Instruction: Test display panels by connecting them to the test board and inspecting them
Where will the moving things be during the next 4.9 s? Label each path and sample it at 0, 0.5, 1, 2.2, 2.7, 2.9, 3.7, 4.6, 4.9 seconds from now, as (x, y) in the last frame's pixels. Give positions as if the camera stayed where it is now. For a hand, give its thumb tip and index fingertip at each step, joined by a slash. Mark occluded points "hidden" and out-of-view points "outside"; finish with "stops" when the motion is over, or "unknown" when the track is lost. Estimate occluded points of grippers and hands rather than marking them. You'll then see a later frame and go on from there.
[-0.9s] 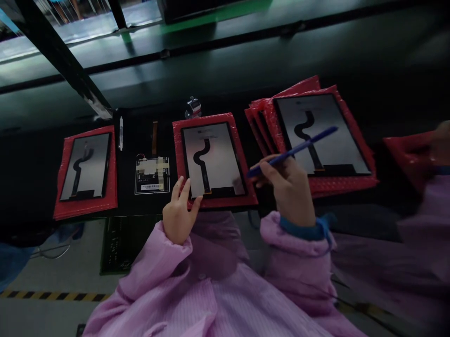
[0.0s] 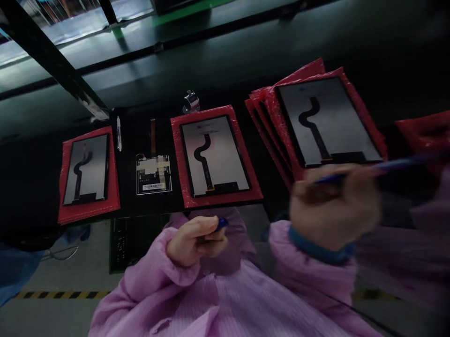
blue pen: (380, 169) (254, 176) (254, 177) (416, 134) (280, 204) (280, 213) (265, 226) (296, 156) (284, 148)
blue pen cap: (221, 224) (201, 182) (202, 184) (211, 164) (227, 221) (228, 231) (218, 246) hidden hidden
orange test board ribbon cable: (153, 137) (153, 137) (153, 137) (153, 137) (153, 137) (153, 137) (153, 137) (157, 178) (204, 153)
left hand: (324, 213)/(311, 235) (303, 183)/(305, 180) (304, 184)/(305, 181) (303, 183)/(303, 179) (338, 226)/(344, 211) (337, 230)/(345, 216) (330, 230)/(313, 183) (264, 152)/(260, 140) (263, 138)/(253, 122)
right hand: (434, 172)/(401, 188) (327, 171)/(335, 182) (328, 172)/(336, 182) outside (362, 195)/(358, 210) (357, 198)/(356, 214) (319, 211)/(302, 227) (325, 134)/(325, 120) (308, 173)/(305, 138)

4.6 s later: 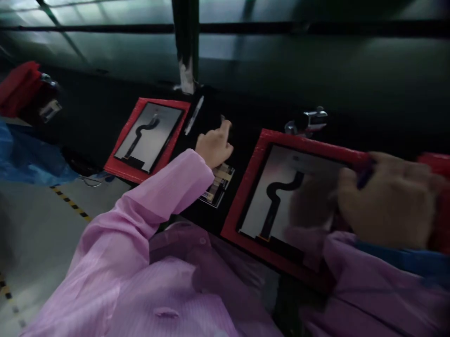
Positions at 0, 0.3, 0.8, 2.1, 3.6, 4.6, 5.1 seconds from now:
blue pen: (366, 174) (304, 171) stops
orange test board ribbon cable: (224, 124) (270, 118) (292, 118) (295, 164) (304, 166) (307, 167) (286, 160)
left hand: (326, 147)/(330, 131) (338, 132)/(339, 106) (357, 115)/(354, 120) (364, 168)/(356, 175) (368, 173)/(358, 180) (370, 175)/(364, 182) (348, 154)/(352, 155)
right hand: (429, 171)/(443, 153) (367, 201)/(392, 160) (365, 205)/(384, 168) (366, 188)/(370, 195) (370, 181)/(366, 188) (369, 182)/(368, 188) (389, 180)/(370, 178)

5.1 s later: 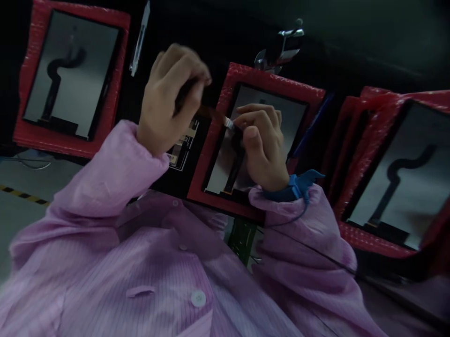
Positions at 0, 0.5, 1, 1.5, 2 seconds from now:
display panel with black flex cable: (255, 145) (255, 145) (255, 145) (175, 148) (66, 133)
left hand: (308, 101)/(313, 104) (289, 171)/(289, 150) (291, 171)/(292, 150) (313, 188)/(312, 165) (286, 110)/(298, 68)
right hand: (352, 132)/(333, 133) (402, 107)/(363, 115) (382, 164)/(379, 153) (387, 187)/(386, 168) (353, 181)/(331, 154)

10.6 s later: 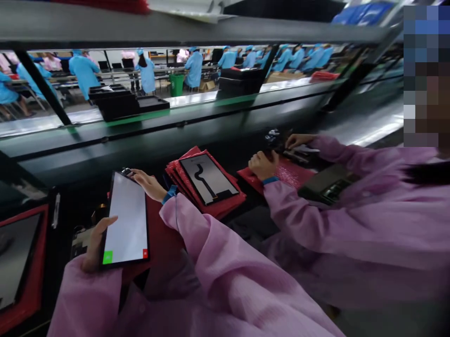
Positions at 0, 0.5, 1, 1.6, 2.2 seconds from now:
display panel with black flex cable: (128, 219) (139, 228) (165, 243) (168, 241) (138, 261)

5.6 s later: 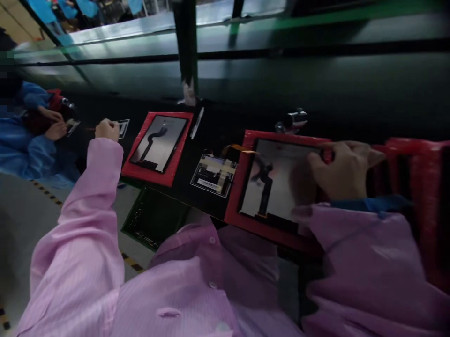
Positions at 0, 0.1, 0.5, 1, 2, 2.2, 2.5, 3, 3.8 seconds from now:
display panel with black flex cable: (280, 183) (291, 172) stops
orange test board ribbon cable: (236, 148) (236, 148) (274, 137) hidden hidden hidden hidden hidden (291, 125)
right hand: (409, 158)/(411, 152) (401, 155)/(402, 151) (364, 159)/(370, 165) (360, 170)/(370, 172) (364, 172)/(362, 172) (366, 171)/(365, 173) (364, 168)/(365, 172) (362, 167)/(363, 172) (423, 140)/(430, 131)

